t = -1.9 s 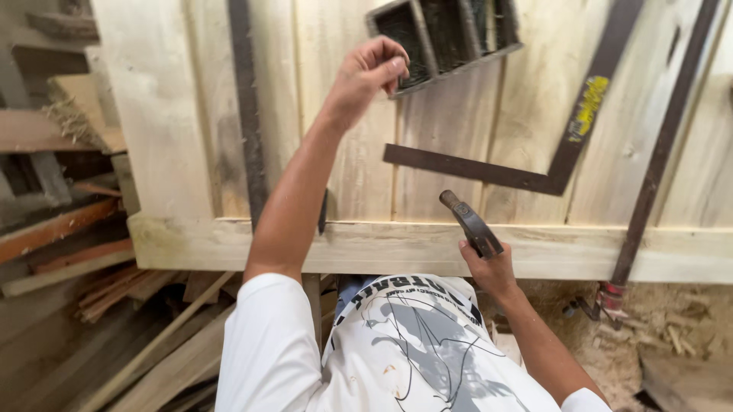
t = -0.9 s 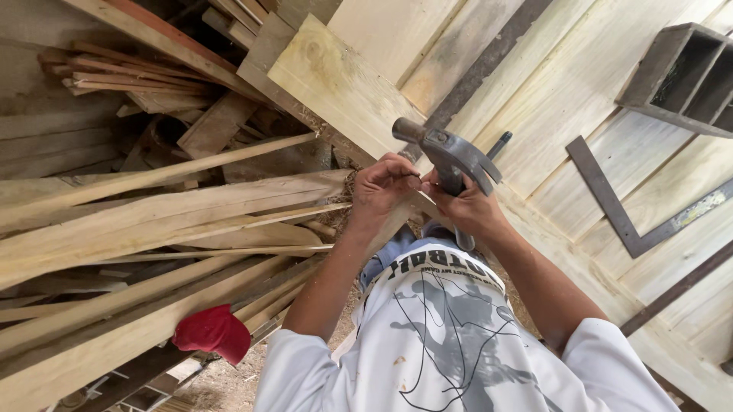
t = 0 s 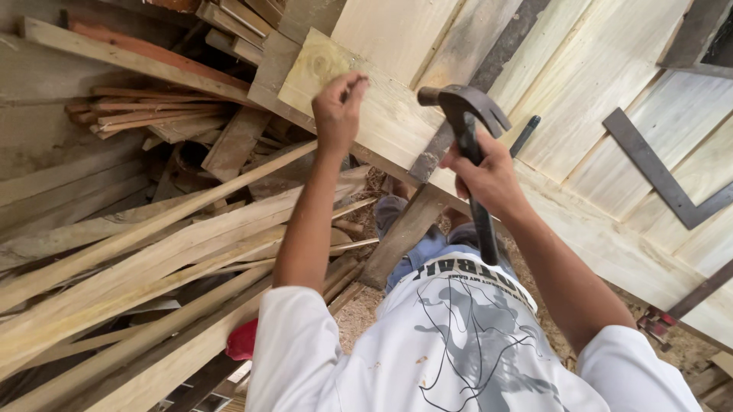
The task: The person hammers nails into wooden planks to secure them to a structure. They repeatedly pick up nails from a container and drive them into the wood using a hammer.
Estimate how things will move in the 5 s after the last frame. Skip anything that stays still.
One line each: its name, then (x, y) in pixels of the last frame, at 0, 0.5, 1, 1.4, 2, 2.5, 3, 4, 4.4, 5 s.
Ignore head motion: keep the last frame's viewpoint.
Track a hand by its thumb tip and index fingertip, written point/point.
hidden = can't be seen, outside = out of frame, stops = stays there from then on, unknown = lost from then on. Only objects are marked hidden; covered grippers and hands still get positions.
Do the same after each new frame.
claw hammer with black handle: (471, 154) (485, 133) (446, 106) (431, 102) (427, 107) (420, 113) (431, 97) (412, 119) (409, 120) (447, 180)
small steel nail: (363, 79) (375, 63) (376, 63) (376, 62) hidden hidden (376, 66) hidden hidden hidden
left hand: (364, 83)/(368, 82) (374, 66)/(373, 61) (375, 65)/(374, 58) (374, 65)/(375, 60) (375, 60)/(376, 55) (372, 69)/(373, 61) (327, 40)/(327, 37) (325, 53)/(326, 48) (324, 56)/(325, 50) (313, 69)/(318, 74)
right hand: (447, 159)/(452, 156) (464, 134)/(467, 120) (431, 99)/(435, 86) (417, 92)/(424, 93) (419, 87)/(423, 82) (409, 96)/(415, 93) (422, 77)/(430, 68) (405, 109)/(413, 100) (397, 117)/(402, 110) (436, 190)/(436, 183)

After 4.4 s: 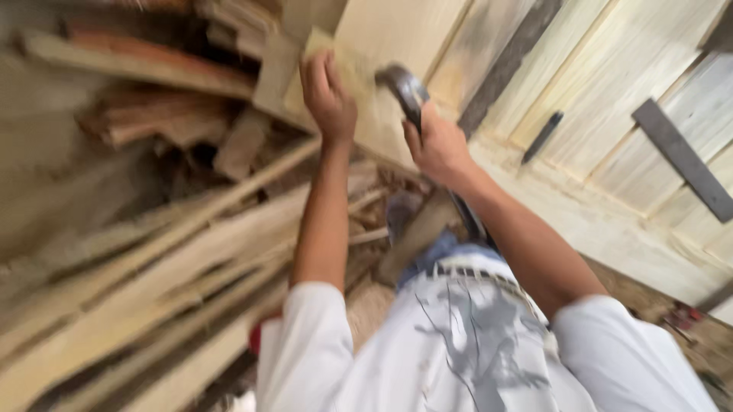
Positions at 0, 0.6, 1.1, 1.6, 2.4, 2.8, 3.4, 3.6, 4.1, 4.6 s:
claw hammer with black handle: (420, 128) (462, 188) (499, 217) (483, 181) (445, 118) (448, 95) (424, 113) (459, 93) (462, 94) (417, 117)
small steel nail: hidden hidden (341, 87) (367, 68) (371, 69) (373, 69) (370, 69) (372, 69) (376, 72) hidden
left hand: (329, 65)/(330, 58) (318, 78)/(324, 82) (344, 89)/(342, 85) (367, 70)/(367, 63) (373, 66)/(372, 60) (366, 70)/(371, 62) (371, 78)/(368, 69) (366, 74)/(367, 70) (339, 72)/(346, 58) (326, 76)/(332, 60)
right hand: (408, 126)/(413, 118) (450, 199)/(451, 191) (479, 219)/(482, 213) (464, 179)/(468, 184) (432, 116)/(434, 116) (434, 95)/(436, 87) (405, 103)/(411, 102) (443, 92)/(440, 93) (443, 91)/(446, 93) (400, 104)/(415, 107)

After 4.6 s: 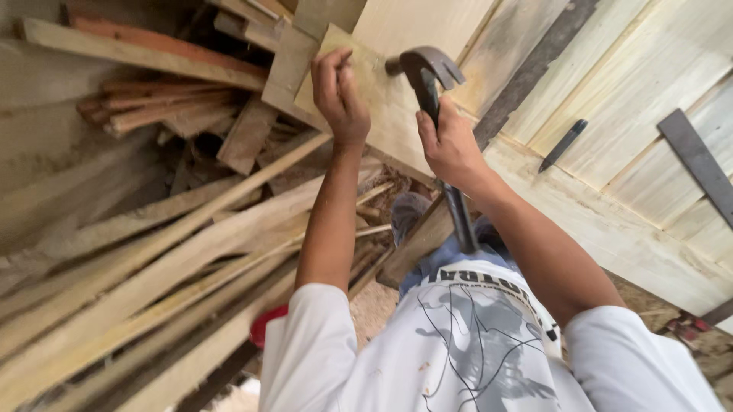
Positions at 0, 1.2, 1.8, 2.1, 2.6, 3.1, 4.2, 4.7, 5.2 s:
claw hammer with black handle: (436, 124) (429, 143) (513, 225) (614, 282) (702, 282) (708, 271) (652, 264) (689, 252) (700, 249)
left hand: (341, 75)/(349, 59) (334, 68)/(337, 55) (341, 55)/(339, 44) (407, 19)/(411, 19) outside outside outside outside outside
right hand: (420, 110)/(434, 113) (411, 132)/(417, 127) (501, 236)/(510, 229) (605, 280)/(625, 281) (693, 279)/(705, 286) (698, 270)/(714, 276) (640, 266)/(655, 273) (678, 255)/(691, 259) (689, 250)/(703, 256)

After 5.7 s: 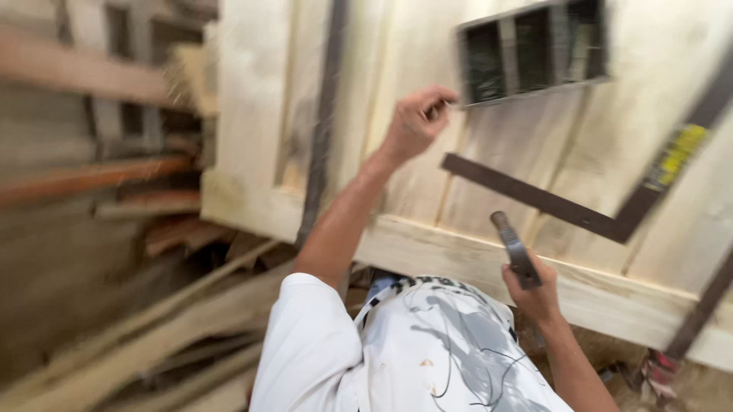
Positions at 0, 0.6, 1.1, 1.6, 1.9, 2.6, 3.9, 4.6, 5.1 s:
claw hammer with black handle: (521, 261) (359, 250) (288, 231) (254, 203) (267, 194) (274, 206) (267, 200) (274, 211) (420, 247)
small steel nail: (449, 104) (242, 204) (244, 185) (246, 182) (245, 183) (247, 188) (247, 185) hidden hidden
left hand: (443, 110)/(450, 103) (247, 203)/(247, 201) (247, 186)/(246, 183) (248, 183)/(245, 180) (247, 183)/(245, 180) (243, 189)/(243, 186) (220, 195)/(225, 186) (223, 195)/(228, 186) (244, 196)/(243, 189)
right hand: (501, 265)/(506, 260) (344, 248)/(349, 252) (277, 232)/(281, 223) (242, 203)/(248, 192) (258, 192)/(266, 193) (263, 203)/(269, 201) (258, 200)/(264, 205) (263, 214)/(270, 211) (396, 223)/(405, 233)

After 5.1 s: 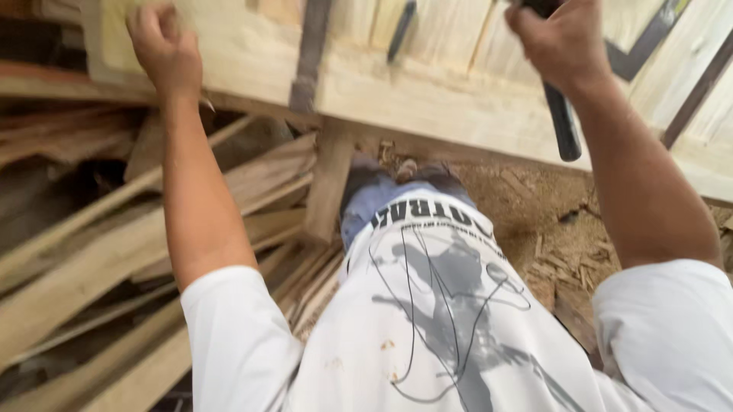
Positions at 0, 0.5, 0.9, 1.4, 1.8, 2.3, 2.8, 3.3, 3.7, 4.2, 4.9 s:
claw hammer with black handle: (545, 40) (585, 146) (557, 194) (554, 172) (452, 94) outside outside outside outside outside outside
dark steel nail punch: (401, 31) (401, 31) (401, 31) (414, 21) outside outside outside outside outside outside outside
left hand: (182, 35)/(179, 19) (351, 128)/(347, 111) (398, 103)/(393, 91) (412, 38)/(400, 33) outside outside outside outside outside outside outside
right hand: (509, 10)/(518, 27) (574, 134)/(577, 136) (541, 177)/(546, 178) (537, 157)/(543, 168) (423, 84)/(435, 88) outside outside outside outside outside outside

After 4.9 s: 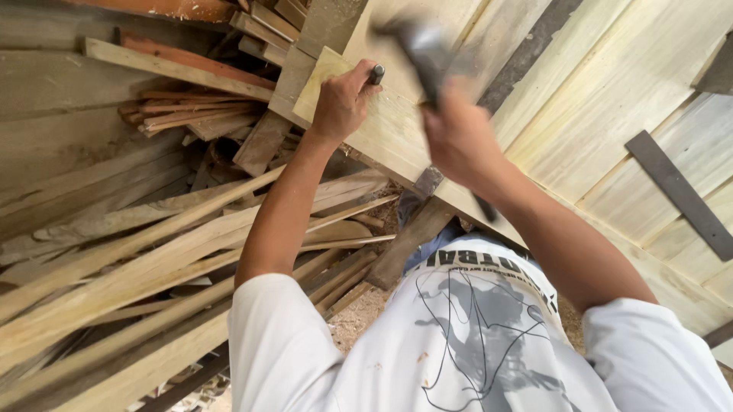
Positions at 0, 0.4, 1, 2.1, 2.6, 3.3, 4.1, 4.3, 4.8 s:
claw hammer with black handle: (440, 101) (565, 80) (559, 120) (459, 115) (463, 123) (560, 128) (581, 120) (474, 135) (552, 134)
dark steel nail punch: (373, 77) (377, 67) (377, 72) (394, 74) (393, 74) (408, 79) (408, 86) (405, 86) (390, 81)
left hand: (382, 80)/(379, 70) (381, 79)/(378, 62) (387, 80)/(384, 70) (399, 81)/(401, 65) (394, 86)/(396, 66) (408, 95)/(407, 82) (407, 95)/(410, 80) (406, 98)/(407, 82) (392, 85)/(392, 80)
right hand: (428, 109)/(440, 107) (492, 82)/(487, 78) (543, 127)/(541, 135) (457, 115)/(464, 121) (455, 122)/(461, 114) (542, 139)/(542, 144) (524, 125)/(513, 135) (461, 139)/(468, 134) (531, 134)/(532, 139)

